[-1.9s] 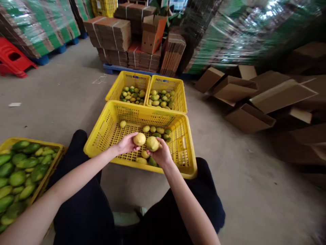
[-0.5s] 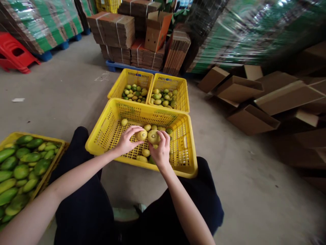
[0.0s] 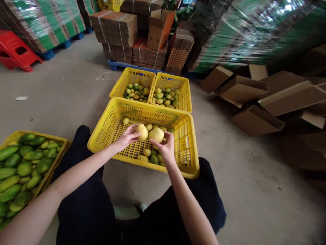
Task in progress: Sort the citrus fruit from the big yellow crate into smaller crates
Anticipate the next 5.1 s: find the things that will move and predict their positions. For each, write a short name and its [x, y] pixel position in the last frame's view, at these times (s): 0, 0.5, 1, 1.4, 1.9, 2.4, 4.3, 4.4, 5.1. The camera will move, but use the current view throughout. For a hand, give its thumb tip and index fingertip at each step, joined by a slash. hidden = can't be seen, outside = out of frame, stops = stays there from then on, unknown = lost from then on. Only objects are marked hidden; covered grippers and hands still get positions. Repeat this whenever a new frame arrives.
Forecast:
yellow lemon: [142, 132] [134, 132] [133, 136] [131, 136] [132, 136] [131, 145] hidden hidden hidden
large yellow-green lemon: [156, 135] [158, 138] [154, 141] [158, 143] [159, 144] [160, 145] hidden hidden hidden
left hand: [141, 133]/[140, 126] [136, 125]/[140, 126] [134, 127]/[141, 129] [132, 127]/[139, 128] [131, 129]/[138, 124] [130, 139]/[134, 137] [129, 153]/[126, 154] [129, 153]/[127, 155] [136, 150]/[136, 139]
right hand: [151, 139]/[161, 133] [161, 133]/[157, 132] [156, 135]/[154, 134] [161, 135]/[151, 134] [165, 137]/[160, 132] [164, 139]/[162, 135] unknown

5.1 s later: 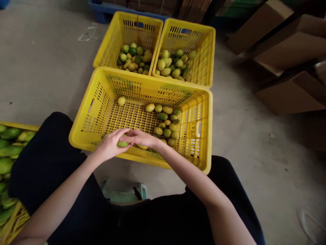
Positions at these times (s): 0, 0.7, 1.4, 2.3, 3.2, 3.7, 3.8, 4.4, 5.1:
small green citrus: [123, 143] [114, 132] [133, 120] [134, 129] [134, 129] [136, 129] [135, 129] [135, 128] [136, 134]
large blemished yellow lemon: [146, 137] [146, 135] [176, 134] [156, 133] [153, 132] [154, 135] [154, 134] [153, 137] [155, 136]
left hand: [129, 145]/[130, 129] [123, 133]/[118, 130] [137, 137]/[136, 111] [138, 135]/[137, 121] [136, 134]/[137, 122] [135, 132]/[140, 123] [135, 132]/[139, 123] [139, 132]/[135, 120] [140, 124]/[137, 134]
right hand: [119, 138]/[125, 144] [142, 129]/[143, 129] [171, 145]/[181, 122] [145, 141]/[164, 123] [145, 140]/[147, 128] [149, 138]/[153, 129] [149, 139]/[150, 133] [151, 134]/[154, 124] [158, 123]/[145, 135]

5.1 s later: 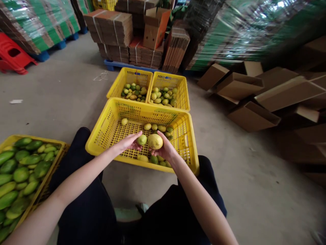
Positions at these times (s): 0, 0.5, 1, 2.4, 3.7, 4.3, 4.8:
small green citrus: [142, 140] [143, 133] [144, 134] [143, 134] [141, 147] [141, 146] [143, 139]
large blemished yellow lemon: [155, 142] [156, 135] [156, 135] [158, 136] [154, 153] [154, 149] [156, 143]
left hand: [145, 131]/[142, 140] [144, 139]/[142, 130] [143, 139]/[146, 132] [142, 139]/[150, 135] [143, 134]/[141, 154] [142, 135]/[139, 152] [146, 141]/[143, 136]
right hand: [156, 132]/[148, 140] [153, 138]/[158, 130] [157, 139]/[155, 135] [160, 142]/[151, 134] [157, 141]/[149, 154] [156, 139]/[149, 148] [157, 139]/[158, 137]

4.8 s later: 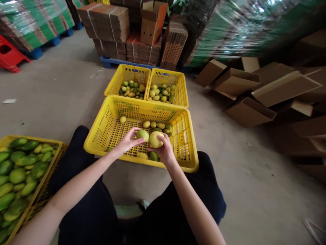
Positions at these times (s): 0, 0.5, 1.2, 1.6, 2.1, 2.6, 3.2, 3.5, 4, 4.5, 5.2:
small green citrus: [143, 136] [143, 137] [142, 137] [142, 139] [140, 142] [140, 141] [139, 139] [141, 138] [143, 137] [139, 139] [136, 138]
large blemished yellow lemon: [156, 140] [155, 140] [156, 139] [155, 145] [153, 148] [154, 147] [153, 144] [154, 144] [156, 142] [154, 147] [156, 146]
left hand: [146, 138]/[143, 133] [141, 139]/[147, 135] [141, 140]/[146, 133] [144, 135]/[144, 140] [141, 130]/[141, 149] [141, 129]/[143, 149] [139, 127]/[140, 146] [142, 131]/[142, 141] [145, 143]/[144, 133] [145, 139]/[143, 135] [135, 129]/[139, 133]
right hand: [157, 135]/[158, 134] [154, 143]/[158, 134] [153, 144]/[156, 134] [157, 136]/[149, 142] [157, 139]/[146, 148] [160, 138]/[147, 147] [160, 135]/[146, 149] [157, 140]/[148, 144] [155, 148]/[158, 133] [151, 145]/[156, 141] [160, 135]/[155, 139]

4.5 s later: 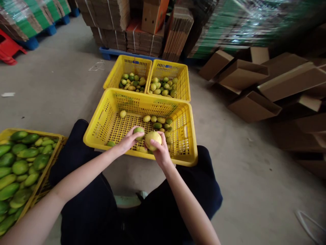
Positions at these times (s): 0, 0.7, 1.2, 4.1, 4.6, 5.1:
large pale yellow lemon: [123, 114] [123, 114] [123, 114] [123, 114] [124, 114] [128, 127]
left hand: [144, 133]/[143, 129] [134, 124]/[138, 127] [135, 125]/[139, 128] [123, 121]/[118, 116] [127, 117]/[123, 114] [131, 130]/[129, 125]
right hand: [150, 139]/[156, 135] [159, 129]/[154, 133] [160, 131]/[152, 129] [159, 135]/[159, 134] [164, 135]/[162, 131] [159, 128]/[159, 124]

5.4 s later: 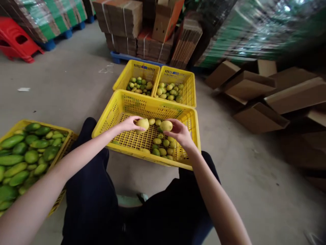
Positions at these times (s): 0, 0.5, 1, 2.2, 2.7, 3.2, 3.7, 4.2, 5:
large pale yellow lemon: [143, 125] [149, 127] [147, 125] [144, 137] [145, 140] [162, 136] [167, 130] [161, 131] [161, 133]
small yellow lemon: [166, 126] [162, 130] [155, 135] [157, 138] [152, 143] [152, 140] [149, 126] [149, 129] [149, 130]
left hand: [145, 130]/[145, 120] [152, 134]/[150, 122] [145, 122]/[147, 122] [146, 127]/[147, 138] [147, 132]/[144, 136] [151, 141]/[154, 132] [152, 135]/[151, 122] [150, 134]/[151, 126] [152, 137]/[149, 126]
right hand: [163, 132]/[165, 122] [158, 135]/[164, 126] [150, 140]/[155, 132] [157, 128]/[154, 133] [150, 133]/[145, 138] [168, 129]/[152, 133] [164, 130]/[162, 126] [154, 135]/[161, 124] [154, 136]/[160, 127]

